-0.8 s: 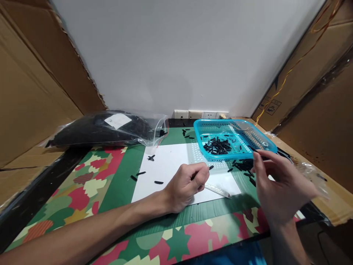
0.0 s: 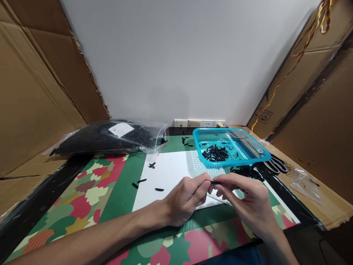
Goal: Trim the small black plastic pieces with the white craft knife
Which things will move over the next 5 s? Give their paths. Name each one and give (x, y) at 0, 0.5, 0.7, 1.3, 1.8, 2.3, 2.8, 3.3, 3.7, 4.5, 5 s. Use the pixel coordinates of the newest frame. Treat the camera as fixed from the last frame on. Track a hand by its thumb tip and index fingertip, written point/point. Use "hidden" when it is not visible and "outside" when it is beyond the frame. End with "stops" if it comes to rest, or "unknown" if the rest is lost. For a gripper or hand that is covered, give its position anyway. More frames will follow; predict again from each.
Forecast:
small black plastic piece: hidden hidden hidden hidden hidden hidden hidden hidden hidden (201, 178) (209, 179)
handful of black plastic pieces: (195, 188) (195, 191) (195, 190) hidden hidden hidden (195, 191) (195, 189) (190, 182) stops
left hand: (210, 183)/(208, 198) (211, 183)/(206, 198) (211, 182)/(204, 198) (211, 182)/(203, 197) (210, 182)/(203, 197) (211, 183)/(200, 199) (211, 186)/(206, 198) (204, 168)/(201, 184) (194, 157)/(197, 173) (202, 160)/(197, 176) (207, 170)/(202, 192)
right hand: (218, 186)/(213, 184) (216, 186)/(213, 185) (217, 186)/(214, 181) (222, 187)/(212, 187) (219, 187)/(214, 186) (221, 185)/(221, 175) (220, 187)/(223, 176) (237, 155)/(237, 150) (194, 189)/(191, 190) (207, 181)/(205, 187) (220, 183)/(216, 188)

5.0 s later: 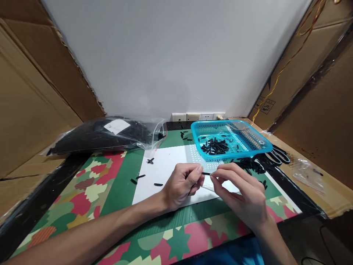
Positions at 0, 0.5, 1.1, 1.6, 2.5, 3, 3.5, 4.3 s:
small black plastic piece: (206, 174) (208, 170) (210, 172) (210, 172) (227, 160) hidden hidden hidden
left hand: (204, 165)/(199, 186) (208, 170)/(202, 182) (208, 175)/(205, 181) (208, 173)/(202, 187) (208, 173)/(202, 183) (196, 158)/(199, 168) (194, 155)/(198, 165) (204, 163)/(197, 182)
right hand: (217, 177)/(213, 182) (216, 175)/(210, 170) (218, 174)/(213, 176) (217, 174)/(213, 177) (235, 167)/(233, 168) (214, 173)/(211, 174) (195, 177)/(188, 179) (211, 174)/(209, 177)

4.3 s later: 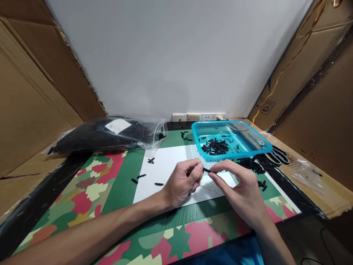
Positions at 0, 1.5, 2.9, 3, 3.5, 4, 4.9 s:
small black plastic piece: (207, 170) (221, 160) hidden hidden hidden hidden hidden
handful of black plastic pieces: (189, 175) (193, 181) (195, 178) (195, 178) (192, 185) (190, 188) (190, 189)
left hand: (206, 163)/(198, 182) (202, 161)/(200, 182) (207, 160)/(202, 180) (206, 161)/(200, 183) (208, 166)/(204, 180) (208, 170)/(205, 181) (207, 167)/(204, 183)
right hand: (212, 173)/(210, 176) (231, 167)/(228, 167) (211, 171)/(209, 175) (213, 170)/(211, 173) (214, 172)/(215, 170) (215, 172)/(214, 169) (214, 173)/(211, 171)

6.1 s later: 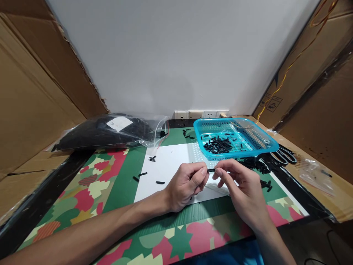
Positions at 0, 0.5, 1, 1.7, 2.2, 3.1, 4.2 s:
left hand: (209, 167)/(201, 188) (209, 167)/(202, 188) (209, 167)/(201, 187) (209, 165)/(201, 185) (206, 158)/(202, 176) (203, 156)/(201, 173) (213, 169)/(208, 179)
right hand: (217, 168)/(215, 177) (217, 169)/(214, 178) (217, 168)/(214, 178) (217, 169)/(214, 176) (248, 151)/(245, 149) (198, 184)/(193, 185) (218, 170)/(216, 171)

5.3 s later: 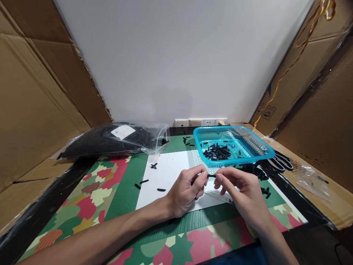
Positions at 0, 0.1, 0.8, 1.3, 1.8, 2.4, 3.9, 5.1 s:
handful of black plastic pieces: (194, 180) (194, 180) (194, 181) (195, 183) (195, 183) (196, 184) (194, 181) (194, 187)
left hand: (209, 171)/(204, 186) (210, 172)/(204, 186) (210, 172)/(204, 186) (210, 174)/(206, 185) (209, 177)/(205, 189) (211, 179)/(206, 191) (211, 172)/(204, 187) (209, 179)/(206, 189)

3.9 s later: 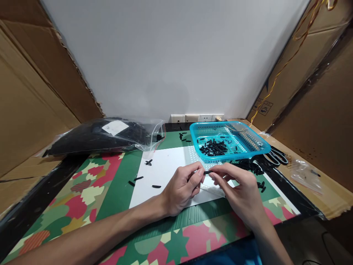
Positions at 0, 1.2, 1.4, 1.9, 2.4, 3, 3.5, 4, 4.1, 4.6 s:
left hand: (206, 169)/(200, 184) (205, 176)/(201, 185) (206, 178)/(202, 185) (204, 174)/(200, 186) (203, 173)/(200, 190) (205, 176)/(201, 191) (202, 171)/(198, 187) (203, 171)/(195, 188) (203, 171)/(195, 188) (203, 174)/(200, 189)
right hand: (212, 174)/(207, 175) (215, 176)/(210, 172) (215, 177)/(209, 174) (216, 177)/(209, 171) (214, 178)/(208, 177) (215, 178)/(210, 178) (215, 181)/(207, 173) (214, 177)/(206, 175) stops

